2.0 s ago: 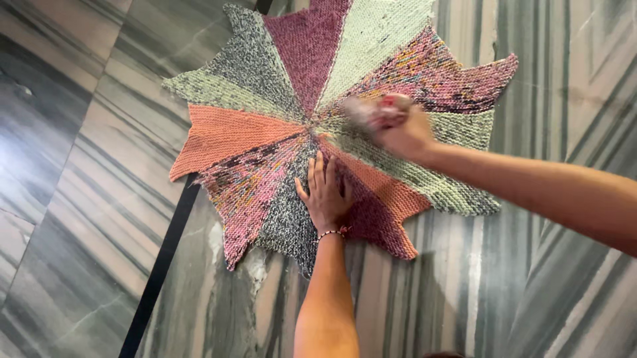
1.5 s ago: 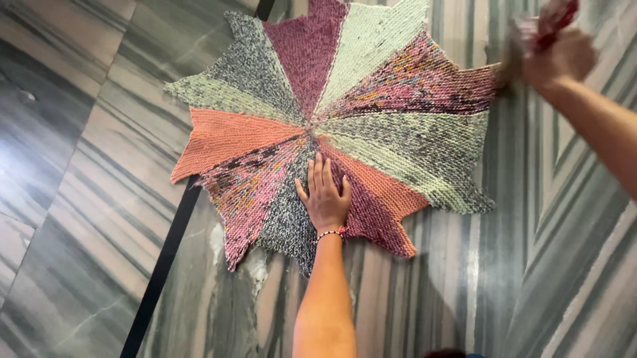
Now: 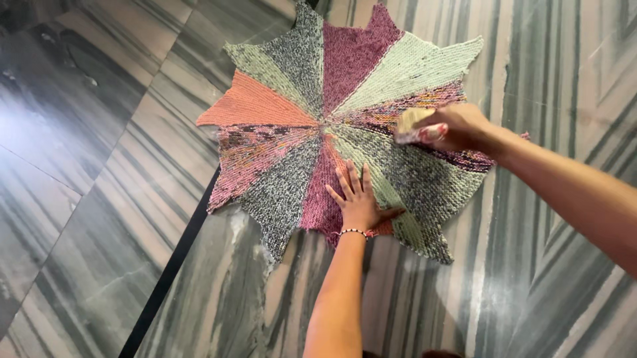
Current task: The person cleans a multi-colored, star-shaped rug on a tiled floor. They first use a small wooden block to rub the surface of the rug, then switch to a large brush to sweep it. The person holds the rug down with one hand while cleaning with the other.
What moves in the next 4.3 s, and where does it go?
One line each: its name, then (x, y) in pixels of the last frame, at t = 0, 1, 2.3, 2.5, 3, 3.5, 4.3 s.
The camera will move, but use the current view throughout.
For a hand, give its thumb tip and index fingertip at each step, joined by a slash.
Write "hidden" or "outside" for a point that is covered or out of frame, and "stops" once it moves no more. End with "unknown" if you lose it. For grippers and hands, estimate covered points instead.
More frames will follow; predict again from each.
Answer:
multi-colored star-shaped knitted rug: (324, 123) (300, 122) stops
wide paintbrush with red handle: (422, 129) (454, 66) (385, 73) (431, 26) (417, 94) (373, 157) (417, 141)
left hand: (401, 213)/(360, 164) (338, 186)/(313, 174) (342, 181)/(319, 171) (343, 182)/(319, 171) (345, 177)/(320, 167) (347, 177)/(319, 168) (351, 171)/(314, 166)
right hand: (428, 135)/(421, 128) (447, 66)/(451, 55) (377, 72)/(391, 68) (419, 34)/(423, 26) (411, 98)/(418, 83) (370, 177)/(362, 152) (414, 155)/(405, 130)

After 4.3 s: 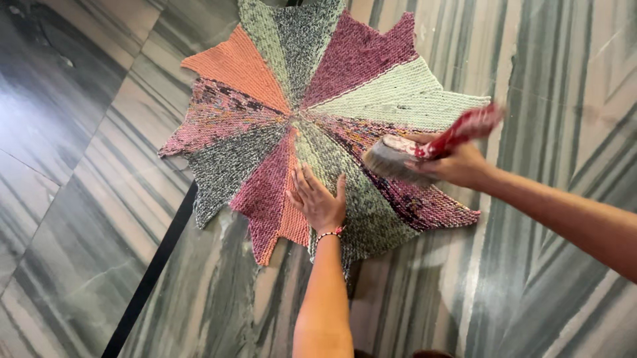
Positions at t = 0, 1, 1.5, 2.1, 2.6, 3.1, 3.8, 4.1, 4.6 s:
multi-colored star-shaped knitted rug: (294, 116) (296, 98) (298, 96) (294, 93) (294, 93) (294, 93) (283, 79) (326, 71) (318, 85)
wide paintbrush with red handle: (416, 154) (490, 66) (366, 107) (401, 71) (537, 45) (462, 93) (470, 123) (427, 179) (370, 110)
left hand: (342, 175)/(302, 164) (434, 195)/(392, 149) (393, 217)/(383, 175) (387, 207)/(382, 174) (387, 205)/(381, 173) (364, 133)/(343, 120) (352, 139)/(301, 83) (344, 157)/(347, 85) (328, 140)/(305, 117)
right hand: (410, 169)/(404, 140) (511, 21)/(501, 53) (359, 113)/(367, 99) (391, 79)/(401, 69) (522, 48)/(556, 16) (451, 89)/(460, 59) (460, 129)/(463, 99) (414, 181)/(418, 147) (361, 118)/(371, 88)

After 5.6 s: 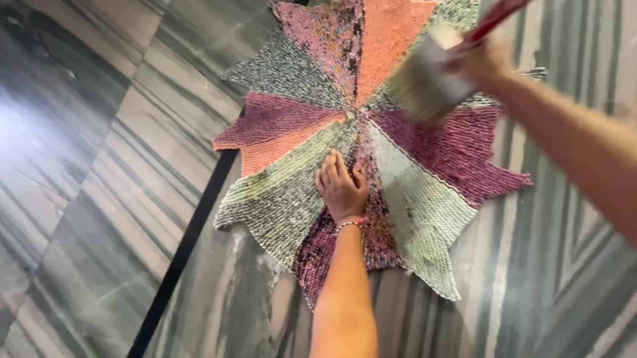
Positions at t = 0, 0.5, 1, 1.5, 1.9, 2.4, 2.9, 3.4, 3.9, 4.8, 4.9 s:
multi-colored star-shaped knitted rug: (355, 112) (355, 112) (355, 112) (355, 112) (327, 117) (325, 127) (330, 134) stops
wide paintbrush with red handle: (450, 62) (379, 104) (509, 33) (486, 85) (461, 146) (358, 170) (384, 67) (356, 82) (280, 111) (332, 49) (283, 95)
left hand: (354, 171)/(335, 151) (358, 173)/(336, 150) (358, 171)/(336, 152) (364, 177)/(349, 153) (293, 167)/(269, 151) (345, 196)/(311, 179) (342, 190)/(312, 180) (334, 193)/(305, 182) (336, 197)/(308, 186) (345, 199)/(316, 183) (346, 199)/(317, 185)
right hand: (433, 56)/(451, 31) (379, 113)/(380, 114) (504, 47)/(512, 35) (479, 99)/(495, 101) (451, 163)/(459, 140) (347, 184)/(350, 163) (376, 64)/(375, 63) (354, 85)/(363, 84) (281, 120)/(269, 121) (332, 54)/(330, 53) (277, 94)/(275, 98)

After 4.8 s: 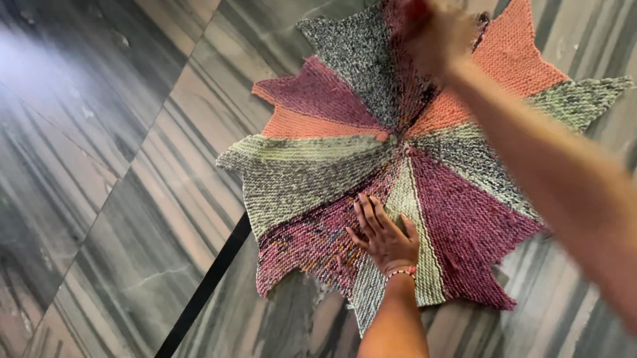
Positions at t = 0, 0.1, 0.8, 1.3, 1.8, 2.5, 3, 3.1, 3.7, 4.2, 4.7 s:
multi-colored star-shaped knitted rug: (397, 139) (397, 139) (397, 139) (397, 139) (397, 139) (408, 161) (423, 156) (425, 158) (416, 173) stops
wide paintbrush with red handle: (418, 18) (347, 86) (542, 192) (554, 173) (562, 178) (509, 223) (360, 303) (365, 294) (413, 269) (514, 274) (358, 283)
left hand: (402, 215)/(371, 195) (404, 216)/(372, 196) (411, 222)/(374, 205) (235, 26)/(189, 14) (305, 252)/(283, 231) (291, 268)/(279, 273) (291, 269)/(281, 267) (291, 270)/(280, 268) (299, 284)/(276, 276) (353, 280)/(339, 259) (359, 278)/(334, 257)
right hand: (416, 25)/(414, 24) (339, 84)/(336, 89) (535, 182)/(533, 163) (563, 160)/(557, 146) (558, 170)/(555, 156) (489, 226)/(524, 203) (346, 314)/(351, 277) (357, 304)/(359, 267) (403, 276)/(417, 242) (485, 276)/(509, 243) (352, 299)/(357, 258)

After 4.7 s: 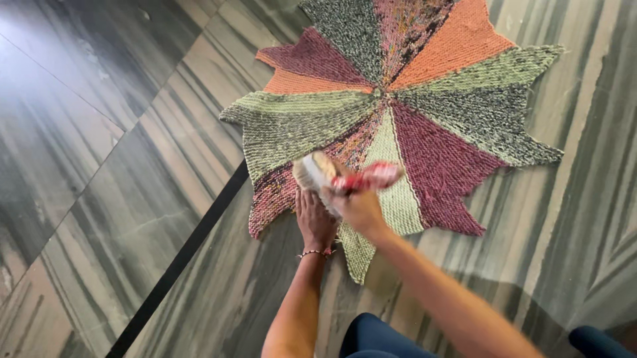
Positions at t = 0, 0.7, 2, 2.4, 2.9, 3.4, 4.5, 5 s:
multi-colored star-shaped knitted rug: (383, 93) (383, 93) (383, 93) (383, 93) (383, 93) (410, 97) (303, 168) (315, 191)
wide paintbrush with red handle: (333, 179) (379, 143) (414, 162) (521, 119) (522, 129) (605, 168) (541, 172) (554, 178)
left hand: (335, 204)/(316, 184) (331, 197)/(319, 179) (331, 197)/(318, 177) (379, 199)/(368, 173) (426, 220)/(422, 177) (457, 54)/(452, 43) (327, 152)/(282, 143) (378, 182)/(347, 175)
right hand: (328, 188)/(336, 161) (367, 141)/(371, 134) (406, 161)/(411, 148) (500, 116)/(529, 93) (513, 128)/(538, 110) (608, 155)/(623, 145) (553, 163)/(551, 151) (564, 170)/(568, 157)

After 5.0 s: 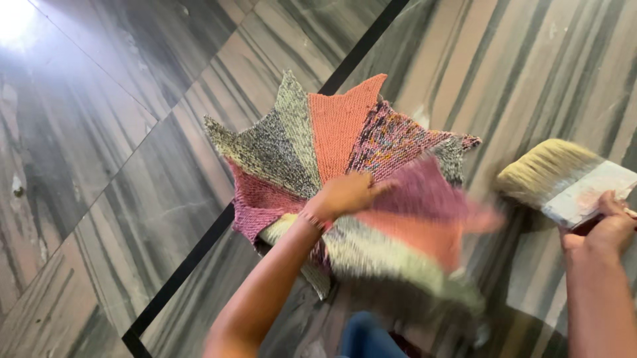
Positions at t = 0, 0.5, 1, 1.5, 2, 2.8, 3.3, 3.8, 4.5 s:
multi-colored star-shaped knitted rug: (328, 194) (344, 147) (383, 115) (384, 90) stops
wide paintbrush with red handle: (591, 197) (582, 185) (594, 191) (607, 170) (608, 208) (568, 95) (565, 127) (359, 164) (480, 131)
left hand: (396, 189)/(363, 177) (425, 77)/(393, 74) (413, 157)/(394, 120) (428, 149)/(418, 120) (361, 192)/(351, 162) (365, 188)/(353, 159) (365, 194)/(355, 166) (367, 201)/(335, 179) (349, 204)/(336, 179)
right hand: (604, 190)/(611, 176) (594, 177)/(602, 162) (596, 186)/(619, 166) (598, 173)/(632, 151) (601, 200)/(634, 183) (553, 94)/(567, 83) (568, 122)/(584, 107) (344, 174)/(342, 173) (470, 128)/(486, 120)

